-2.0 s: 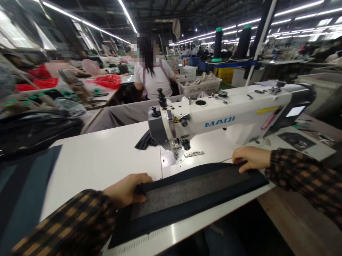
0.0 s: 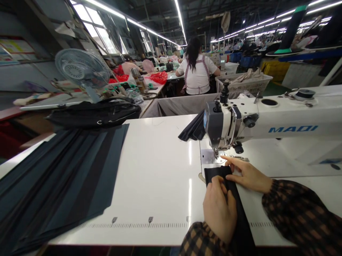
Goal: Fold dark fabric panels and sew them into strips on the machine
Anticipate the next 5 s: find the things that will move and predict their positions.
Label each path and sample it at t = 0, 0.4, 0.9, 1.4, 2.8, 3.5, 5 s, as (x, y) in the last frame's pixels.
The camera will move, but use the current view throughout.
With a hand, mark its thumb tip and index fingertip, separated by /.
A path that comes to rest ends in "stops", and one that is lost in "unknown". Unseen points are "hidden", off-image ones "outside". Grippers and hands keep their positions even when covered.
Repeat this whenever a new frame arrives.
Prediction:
dark fabric panel with gray center stripe: (237, 217) (239, 218) (235, 222) (230, 225) (230, 208) (229, 204) outside
left hand: (227, 196)/(227, 187) (224, 193)/(227, 186) (221, 195)/(224, 183) (214, 195)/(212, 182) (219, 180)/(217, 164) (218, 172)/(217, 159) outside
right hand: (229, 176)/(221, 157) (228, 173)/(222, 163) (228, 193)/(220, 177) (227, 193)/(220, 177) (224, 181)/(217, 165) (223, 173)/(215, 159) outside

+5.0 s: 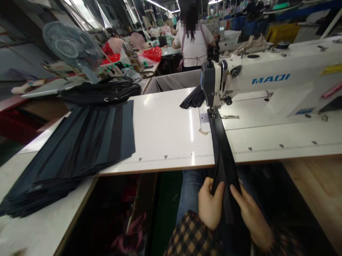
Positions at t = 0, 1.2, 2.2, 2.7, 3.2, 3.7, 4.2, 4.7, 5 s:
dark fabric panel with gray center stripe: (227, 181) (225, 164) (221, 162) (226, 169) (221, 155) (219, 148) (220, 151) (218, 151) (218, 155)
left hand: (224, 185)/(221, 191) (215, 140)/(212, 133) (217, 165)/(219, 164) (219, 171)/(220, 171) (209, 132)/(210, 126) (210, 135)/(209, 125) (212, 133)/(212, 124) (210, 130)/(211, 123) (213, 136)/(214, 130)
right hand: (235, 192)/(231, 180) (238, 157)/(235, 165) unknown

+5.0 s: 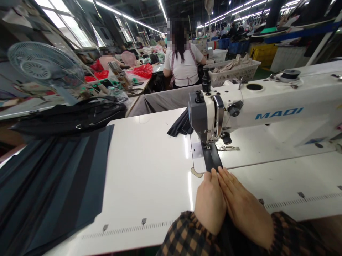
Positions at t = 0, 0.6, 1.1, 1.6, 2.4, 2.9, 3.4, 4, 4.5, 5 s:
dark fabric panel with gray center stripe: (227, 220) (223, 208) (216, 186) (215, 171) (212, 154) (210, 148) (209, 148) (210, 155) stops
left hand: (217, 185)/(216, 171) (214, 174)/(214, 160) (214, 211)/(214, 187) (215, 175)/(218, 173) (210, 174)/(212, 159) (213, 169)/(212, 155) (212, 167)/(210, 154) (214, 193)/(217, 178) (212, 192)/(216, 191) (213, 174)/(216, 165)
right hand: (228, 196)/(217, 176) (226, 189)/(214, 170) (223, 197)/(216, 177) (224, 199)/(215, 179) (220, 180)/(209, 163) (219, 179)/(208, 163) (219, 177)/(208, 160) (224, 191)/(216, 177) (230, 188)/(219, 183) (225, 190)/(217, 189)

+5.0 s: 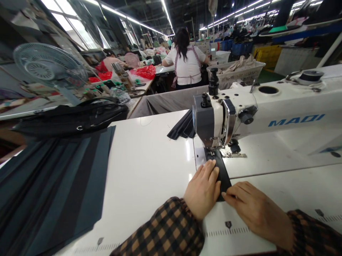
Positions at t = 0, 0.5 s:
left hand: (219, 184)/(222, 173) (211, 181)/(216, 179)
right hand: (233, 203)/(223, 202) (224, 179)/(217, 178)

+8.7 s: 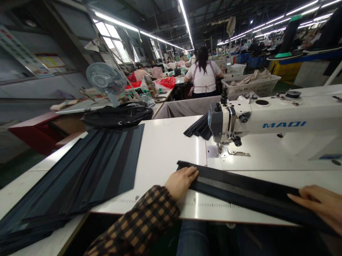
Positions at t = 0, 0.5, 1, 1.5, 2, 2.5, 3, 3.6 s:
dark fabric panel with gray center stripe: (248, 193) (230, 208) (235, 202) (235, 200) (231, 201) (230, 202) (230, 203) (229, 189)
left hand: (193, 180)/(201, 174) (223, 188)/(230, 186) (228, 184)/(230, 178) (228, 185)/(229, 169) (218, 182)/(216, 171) (222, 174)/(223, 166) (223, 176)/(224, 167) (222, 165)/(223, 157)

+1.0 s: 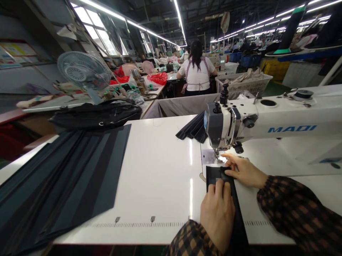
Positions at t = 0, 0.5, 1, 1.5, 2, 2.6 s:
dark fabric panel with gray center stripe: (237, 220) (238, 218) (233, 220) (232, 222) (232, 223) (230, 205)
left hand: (229, 198)/(230, 190) (229, 200)/(229, 180) (217, 197)/(214, 181) (222, 186)/(222, 176) (223, 189)/(223, 177) (221, 175)/(221, 165)
right hand: (228, 171)/(222, 157) (233, 183)/(224, 175) (228, 193)/(221, 177) (227, 191)/(221, 175) (227, 192)/(220, 175) (225, 178)/(217, 164)

